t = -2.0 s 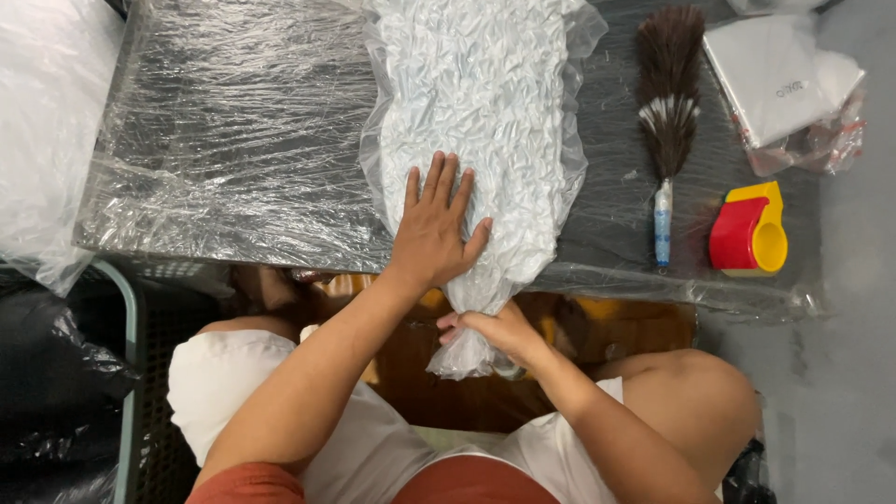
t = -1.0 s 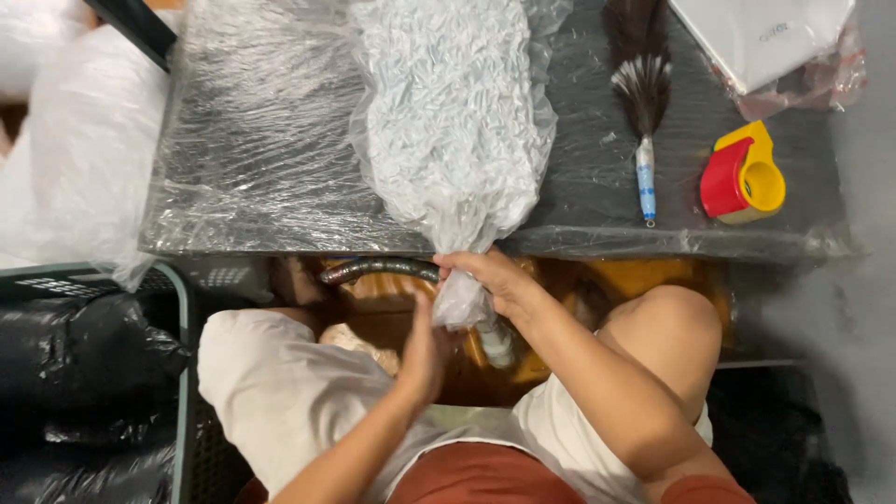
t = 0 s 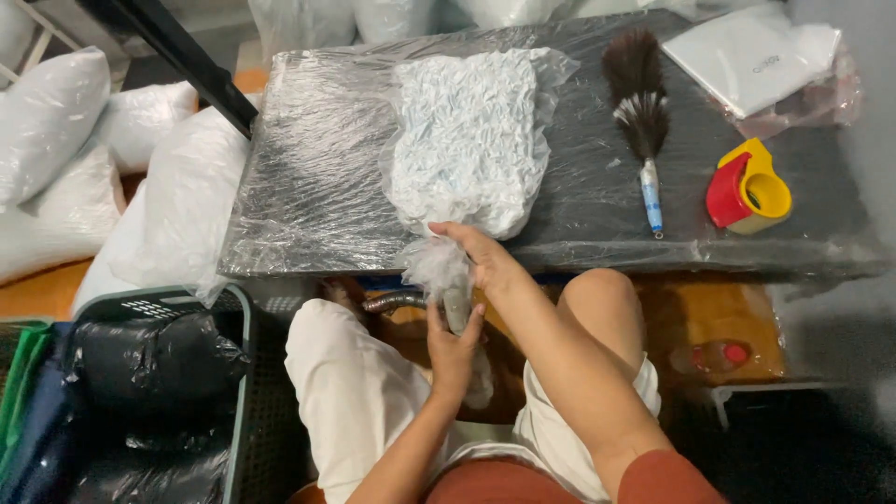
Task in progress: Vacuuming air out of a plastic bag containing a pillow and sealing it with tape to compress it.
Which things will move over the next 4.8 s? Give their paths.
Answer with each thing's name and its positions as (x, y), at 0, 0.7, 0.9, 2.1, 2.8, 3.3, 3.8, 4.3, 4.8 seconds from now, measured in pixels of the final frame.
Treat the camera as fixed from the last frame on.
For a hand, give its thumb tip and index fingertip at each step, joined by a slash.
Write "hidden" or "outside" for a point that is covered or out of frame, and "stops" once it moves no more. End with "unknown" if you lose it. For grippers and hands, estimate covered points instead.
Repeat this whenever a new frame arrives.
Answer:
white pillow in clear plastic bag: (468, 146) (462, 146) (462, 147) (459, 167) (465, 177) (468, 183) (475, 189) (505, 223) (478, 211)
vacuum hose with gray nozzle: (456, 311) (445, 314) (445, 315) (446, 337) (415, 358) (513, 311) (543, 324) (571, 321) (571, 321)
left hand: (488, 309)/(448, 292) (473, 325)/(432, 305) (473, 330)/(429, 307) (471, 378)/(437, 344) (418, 351)/(423, 363) (509, 305)/(504, 316) (493, 335)/(502, 332) outside outside
right hand: (433, 226)/(432, 237) (430, 220)/(422, 232) (430, 219)/(423, 231) (445, 228)/(435, 237) (455, 255)/(478, 250) (473, 257)/(496, 257) (500, 273)/(512, 268) (538, 250)/(551, 253) (524, 239)/(532, 234)

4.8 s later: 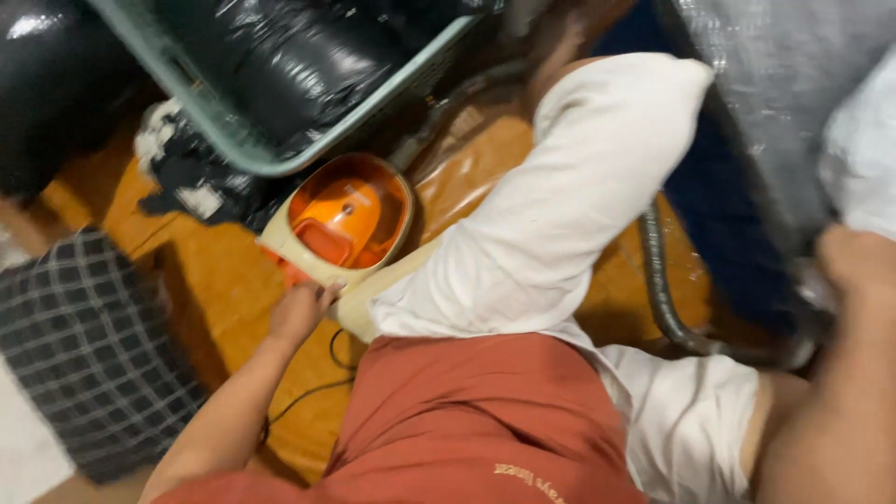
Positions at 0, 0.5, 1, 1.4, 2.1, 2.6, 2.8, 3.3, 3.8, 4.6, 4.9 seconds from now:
white pillow in clear plastic bag: (865, 154) outside outside outside outside outside outside outside outside outside outside
left hand: (338, 285)/(322, 305) (491, 126)/(488, 134) outside outside outside/(842, 117) outside outside outside (894, 238)/(824, 254) (882, 283)/(853, 276) (880, 286)/(848, 278)
right hand: (841, 237)/(848, 240) (887, 258)/(875, 264) outside (886, 283)/(889, 267) (831, 259)/(820, 245) (849, 251)/(837, 245) (841, 258)/(828, 257) (853, 281)/(821, 274) (850, 267)/(815, 281) (834, 294)/(847, 295) (838, 310)/(875, 300)

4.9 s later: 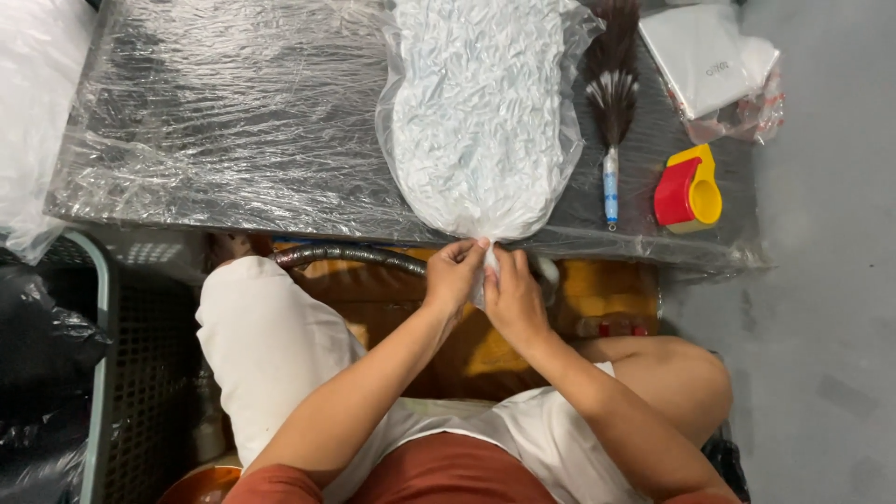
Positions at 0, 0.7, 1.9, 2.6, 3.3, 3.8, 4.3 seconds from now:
red and yellow tape dispenser: (687, 190) (687, 190) (687, 190) (687, 190) (685, 186) (694, 183) (685, 217)
left hand: (487, 241)/(481, 244) (494, 257)/(485, 250) (482, 255)/(479, 253) (493, 255)/(491, 251) (482, 250)/(491, 259) (484, 245)/(492, 258) (485, 252)/(496, 264)
right hand: (489, 274)/(493, 251) (479, 295)/(481, 268) (485, 276)/(485, 276) (486, 298)/(488, 277) (682, 176)/(720, 177) (676, 182)/(700, 193) (739, 197)/(724, 224)

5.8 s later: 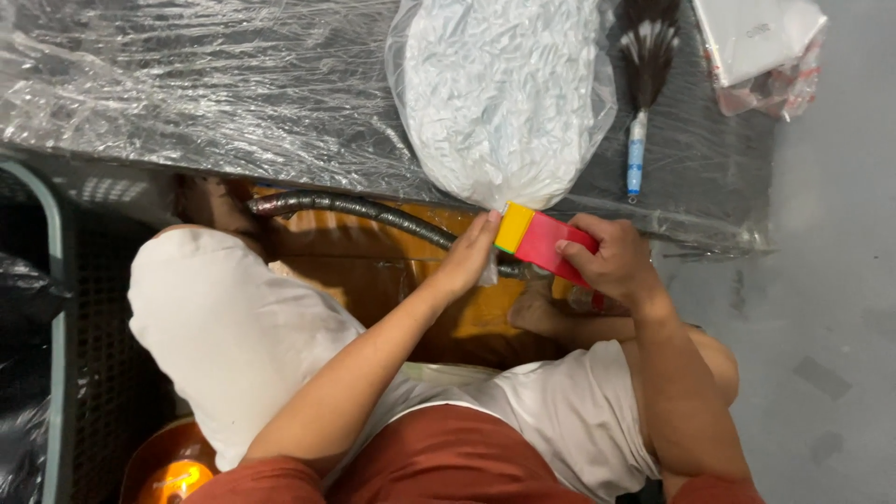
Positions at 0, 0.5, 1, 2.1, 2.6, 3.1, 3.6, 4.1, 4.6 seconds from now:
white pillow in clear plastic bag: (501, 87) (496, 91) (490, 91) (497, 98) (497, 94) (498, 99) (497, 105) (492, 115) (490, 118)
red and yellow tape dispenser: (549, 244) (543, 241) (546, 237) (548, 243) (558, 258) (600, 287) (604, 298) (587, 291) (563, 289)
strip of clear tape: hidden hidden hidden hidden (504, 228) (517, 241) (518, 248) (510, 249) (503, 249)
left hand: (494, 207)/(504, 217) (490, 212)/(504, 218) (487, 214)/(503, 238) (501, 214)/(496, 245) (501, 212)/(490, 244) (489, 206)/(479, 236) (486, 211)/(474, 243) stops
right hand: (563, 247)/(567, 245) (564, 245)/(566, 244) (573, 237)/(568, 242) (567, 248)/(567, 251) (572, 265)/(576, 267) (619, 288)/(621, 294) (616, 298)/(625, 309) (592, 297)/(611, 311) (565, 295)/(584, 304)

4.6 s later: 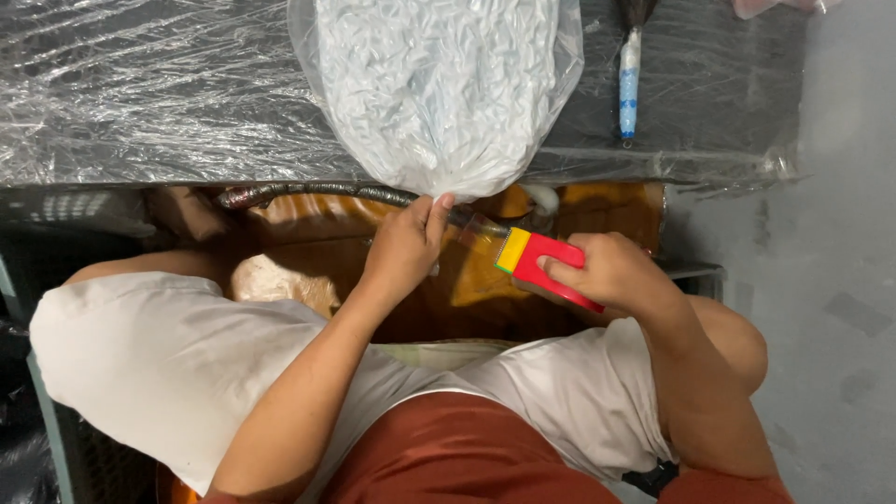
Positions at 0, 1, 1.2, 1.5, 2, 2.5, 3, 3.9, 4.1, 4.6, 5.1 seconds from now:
white pillow in clear plastic bag: (435, 76) (435, 67) (434, 64) (447, 64) (436, 64) (432, 72) (434, 68) (427, 46) (419, 50) (419, 52) (418, 42)
red and yellow tape dispenser: (549, 266) (541, 282) (575, 277) (698, 133) (701, 85) (693, 84) stops
strip of clear tape: (476, 230) (465, 237) (465, 235) (466, 234) (466, 231) (467, 228) (468, 225) (402, 208) (391, 218) (420, 229) hidden
left hand: (447, 197)/(440, 237) (448, 203)/(433, 235) (445, 205)/(432, 238) (450, 208)/(433, 243) (446, 204)/(437, 239) (441, 198)/(444, 233) (438, 197)/(448, 238) (424, 189)/(452, 227) (420, 196)/(452, 235) (432, 203)/(460, 237) (433, 218)/(441, 235)
right hand: (551, 272)/(575, 277) (536, 277)/(558, 273) (593, 276)/(610, 280) (730, 163)/(736, 158) (643, 121)/(668, 118) (495, 233)/(493, 225) (490, 228)/(482, 224) (395, 232)/(380, 220) (365, 220)/(340, 207) (495, 261)/(503, 241) (357, 193)/(368, 207)

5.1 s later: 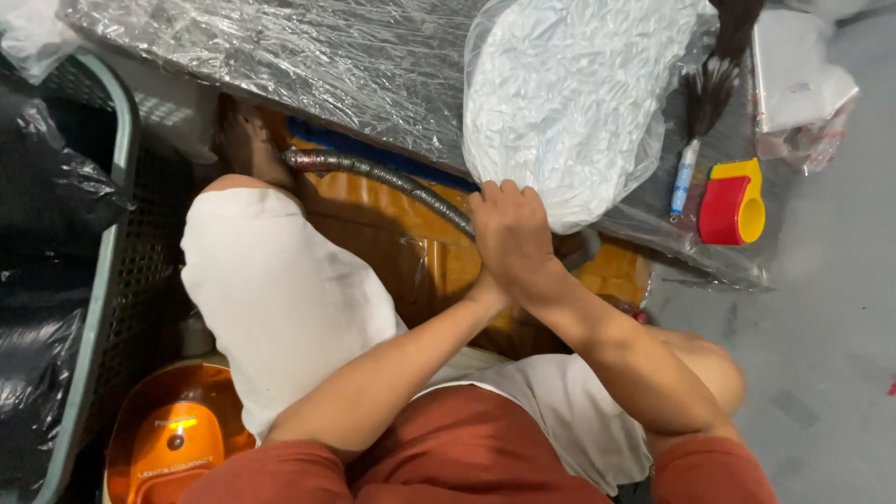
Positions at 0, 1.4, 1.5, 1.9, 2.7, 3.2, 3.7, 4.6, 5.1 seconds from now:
white pillow in clear plastic bag: (574, 101) (570, 126) (571, 127) (567, 129) (563, 132) (562, 136) (565, 133) (567, 131) (571, 128)
left hand: (528, 241)/(525, 257) (552, 250)/(532, 273) (552, 251)/(533, 274) (550, 251)/(536, 273) (547, 249)/(538, 274) (547, 249)/(539, 273) (552, 245)/(548, 268) (551, 245)/(540, 271) (553, 240)/(550, 271)
right hand: (479, 199)/(485, 213) (567, 261)/(559, 253) (570, 262)/(561, 252) (570, 263)/(562, 254) (569, 268)/(563, 257) (572, 269)/(564, 258) (572, 268)/(579, 248) (565, 268)/(555, 260) (548, 253)/(542, 257)

